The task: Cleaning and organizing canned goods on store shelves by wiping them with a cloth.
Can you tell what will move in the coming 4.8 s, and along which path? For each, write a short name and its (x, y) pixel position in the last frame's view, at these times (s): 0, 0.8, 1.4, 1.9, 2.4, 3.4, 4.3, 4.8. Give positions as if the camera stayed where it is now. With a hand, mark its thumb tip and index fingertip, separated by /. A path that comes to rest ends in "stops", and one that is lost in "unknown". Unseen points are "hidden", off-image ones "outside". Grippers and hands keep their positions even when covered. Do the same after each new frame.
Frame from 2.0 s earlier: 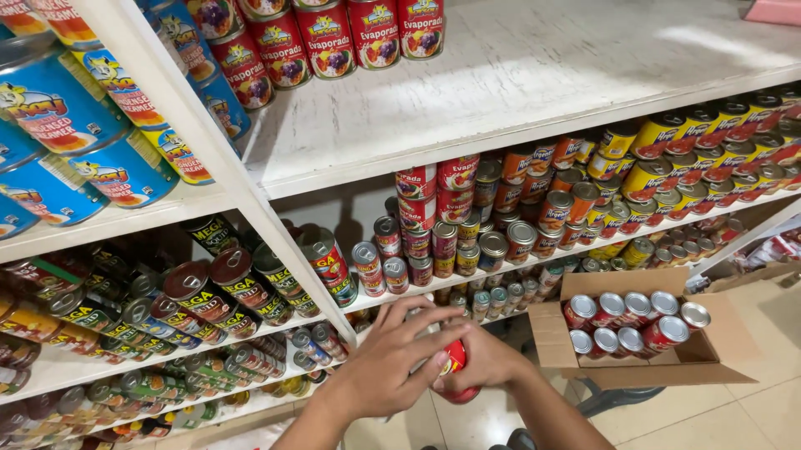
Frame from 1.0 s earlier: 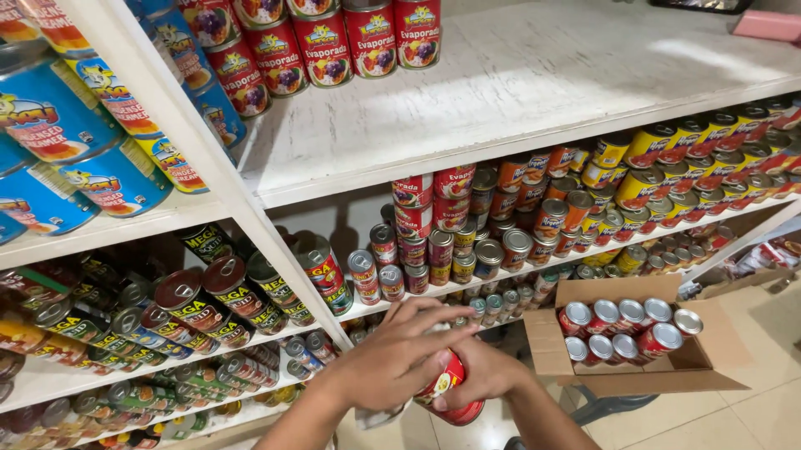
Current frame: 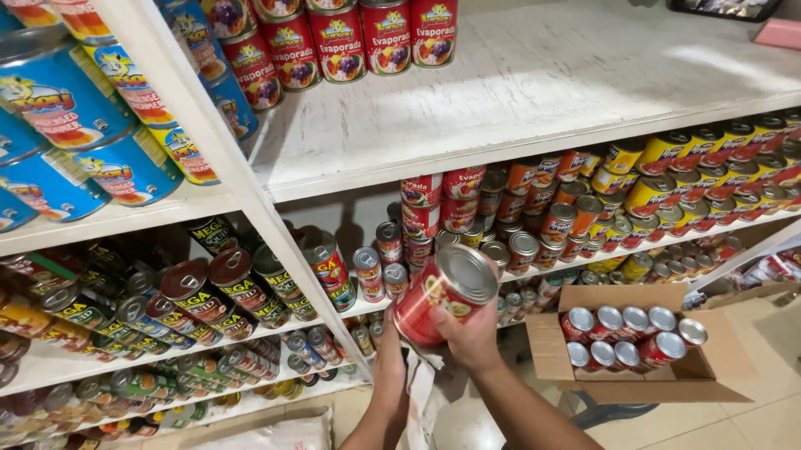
red Evaporada milk can: (446, 295) (439, 311) (437, 317) (432, 310) (427, 281) (455, 254) outside outside
white cloth with green scouring pad: (421, 381) (437, 405) (434, 412) (430, 396) (431, 388) (440, 369) hidden hidden
left hand: (386, 317)/(399, 305) (373, 327)/(422, 305) (377, 327)/(405, 312) (369, 316)/(392, 291) (420, 318)/(403, 280) (394, 259)/(472, 251) unknown
right hand: (433, 310)/(465, 255) (424, 332)/(457, 267) (424, 340)/(451, 275) (421, 327)/(450, 270) (445, 278)/(436, 236) (490, 270)/(462, 213) outside outside

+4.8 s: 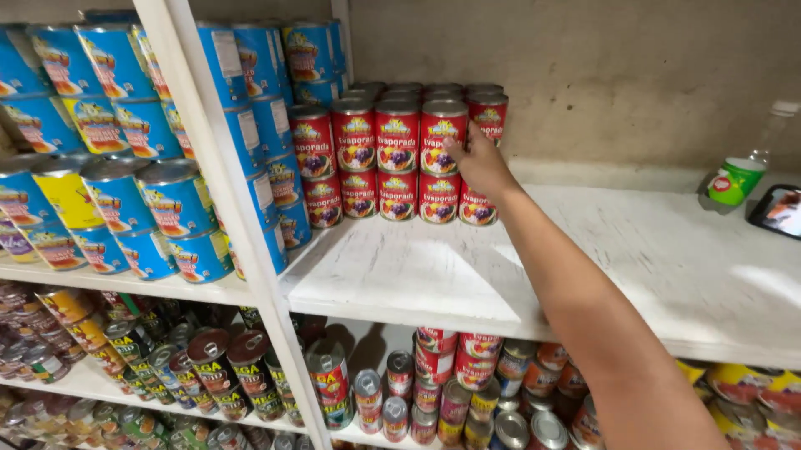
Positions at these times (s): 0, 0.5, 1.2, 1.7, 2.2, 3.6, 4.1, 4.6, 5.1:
right hand: (444, 141)/(460, 119) (537, 318)/(535, 293) outside outside outside outside outside outside outside

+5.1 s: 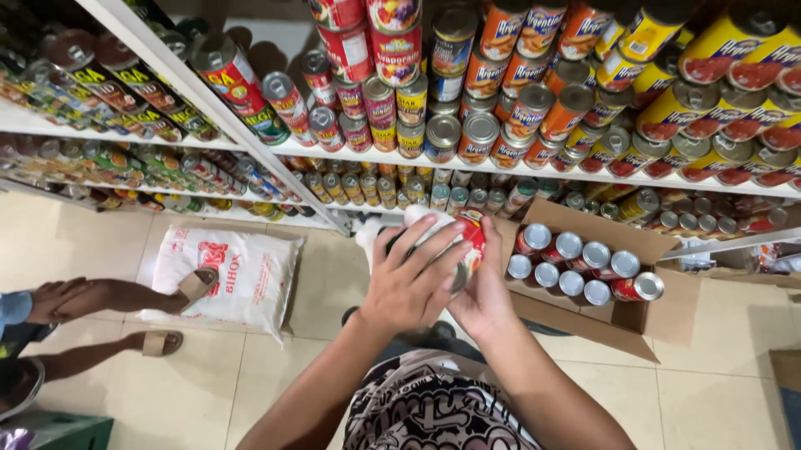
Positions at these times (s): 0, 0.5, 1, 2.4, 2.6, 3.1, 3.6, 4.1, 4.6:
red Evaporada milk can: (461, 247) (412, 234) (357, 227) (438, 247) (449, 243) (442, 245) (388, 245) (364, 234) (368, 226)
white cloth with green scouring pad: (398, 235) (354, 234) (299, 232) (378, 234) (394, 251) (385, 260) (322, 262) (307, 242) (314, 231)
left hand: (451, 280)/(474, 244) (405, 283)/(432, 252) (352, 275)/(372, 252) (423, 290)/(441, 257) (448, 308)/(468, 284) (439, 309)/(454, 273) (386, 302)/(397, 267) (358, 282)/(371, 249) (363, 274)/(384, 251)
right hand: (495, 218)/(444, 226) (453, 218)/(411, 230) (404, 208)/(365, 219) (484, 215)/(438, 220) (485, 222)/(438, 229) (483, 221)/(439, 227) (435, 224)/(401, 231) (407, 212)/(381, 221) (410, 210)/(378, 218)

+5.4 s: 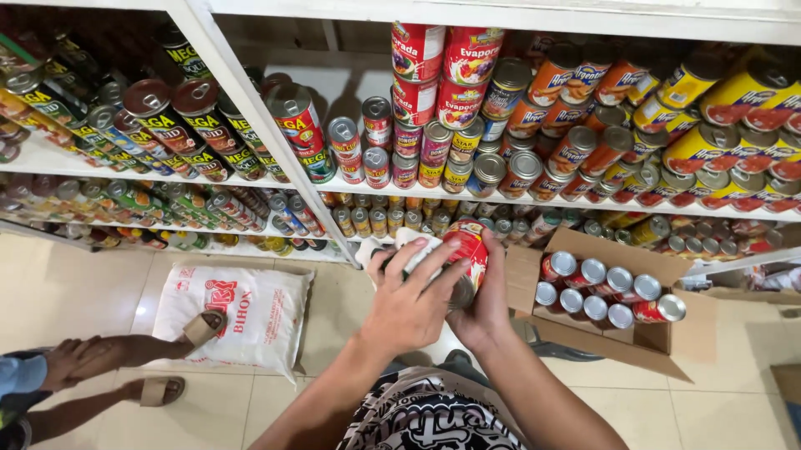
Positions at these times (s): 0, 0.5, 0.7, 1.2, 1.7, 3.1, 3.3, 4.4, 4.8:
red Evaporada milk can: (462, 260) (457, 241) (455, 243) (430, 253) (408, 256) (455, 279) (447, 280) (451, 287) (451, 287)
white cloth with green scouring pad: (398, 254) (394, 248) (426, 307) (406, 271) (387, 243) (427, 255) (429, 242) (415, 286) (415, 287)
left hand: (450, 287)/(475, 261) (449, 253)/(468, 223) (424, 237)/(448, 214) (412, 219)/(405, 213) (406, 236)/(404, 191) (465, 294)/(450, 245) (437, 257)/(428, 211) unknown
right hand: (490, 228)/(447, 241) (479, 208)/(444, 224) (478, 207)/(445, 226) (434, 219)/(410, 236) (429, 228)/(399, 235) (464, 242)/(432, 243) (467, 239)/(435, 249) (452, 253)/(426, 257) (450, 251)/(424, 257)

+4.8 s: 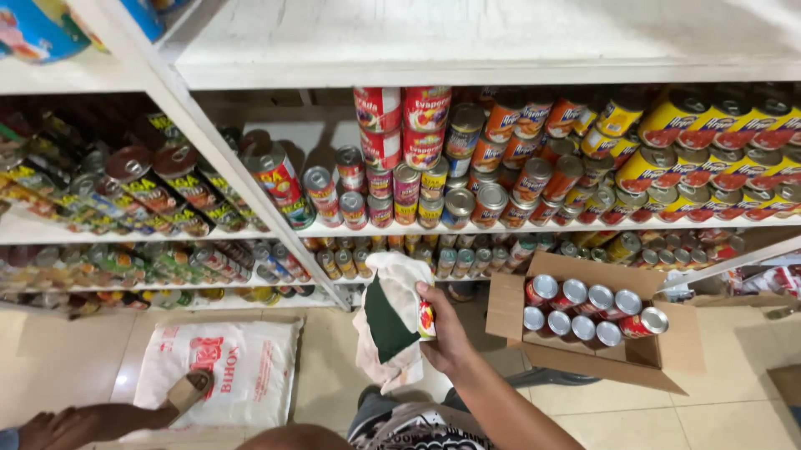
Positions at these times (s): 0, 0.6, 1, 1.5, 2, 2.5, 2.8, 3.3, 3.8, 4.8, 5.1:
red Evaporada milk can: (425, 316) (425, 315) (423, 314) (410, 293) (402, 283) (393, 280) (413, 288) (445, 300) hidden hidden hidden
white cloth with green scouring pad: (390, 320) (393, 316) (409, 297) (386, 300) (383, 282) (372, 304) (393, 253) (427, 264) (429, 277) (355, 298) (344, 294)
right hand: (421, 281)/(398, 289) (423, 284)/(404, 290) (424, 289)/(408, 287) (428, 269)/(404, 273) (424, 258)/(397, 261) (419, 258)/(396, 263) (414, 283)/(406, 268) (451, 262)/(422, 266) (456, 271)/(433, 277) (398, 276)/(374, 279) (399, 273)/(375, 279)

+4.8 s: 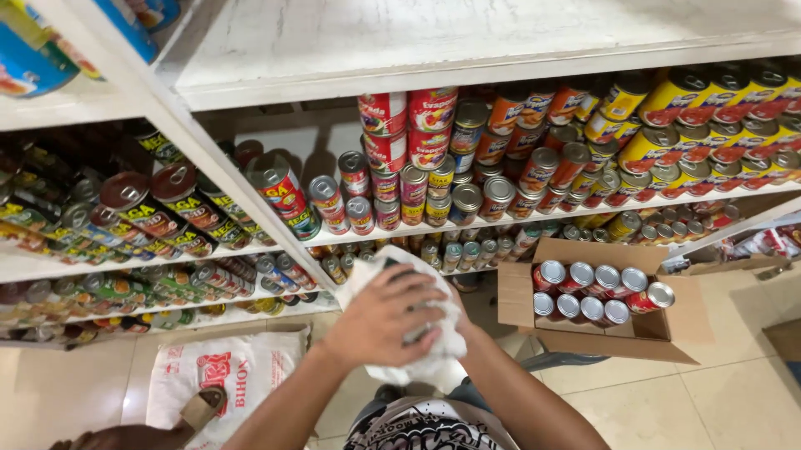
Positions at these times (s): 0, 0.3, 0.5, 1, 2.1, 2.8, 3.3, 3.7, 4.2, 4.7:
white cloth with green scouring pad: (403, 315) (393, 313) (413, 314) (440, 307) (425, 319) (408, 321) (416, 314) (427, 316) (431, 320) (422, 336)
left hand: (440, 332)/(444, 317) (425, 314)/(429, 299) (457, 332)/(457, 319) (468, 315)/(469, 296) (458, 349)/(463, 334) (450, 348)/(453, 328) (458, 330)/(460, 311) (447, 326)/(456, 302) (446, 350)/(460, 328) (447, 359)/(458, 345)
right hand: (429, 282)/(405, 287) (431, 280)/(407, 287) (438, 271)/(416, 281) (472, 254)/(439, 278) (445, 292)/(438, 300) (444, 267)/(410, 283) (465, 258)/(422, 268) (466, 259)/(430, 277) (448, 279)/(420, 290) (443, 272)/(407, 282)

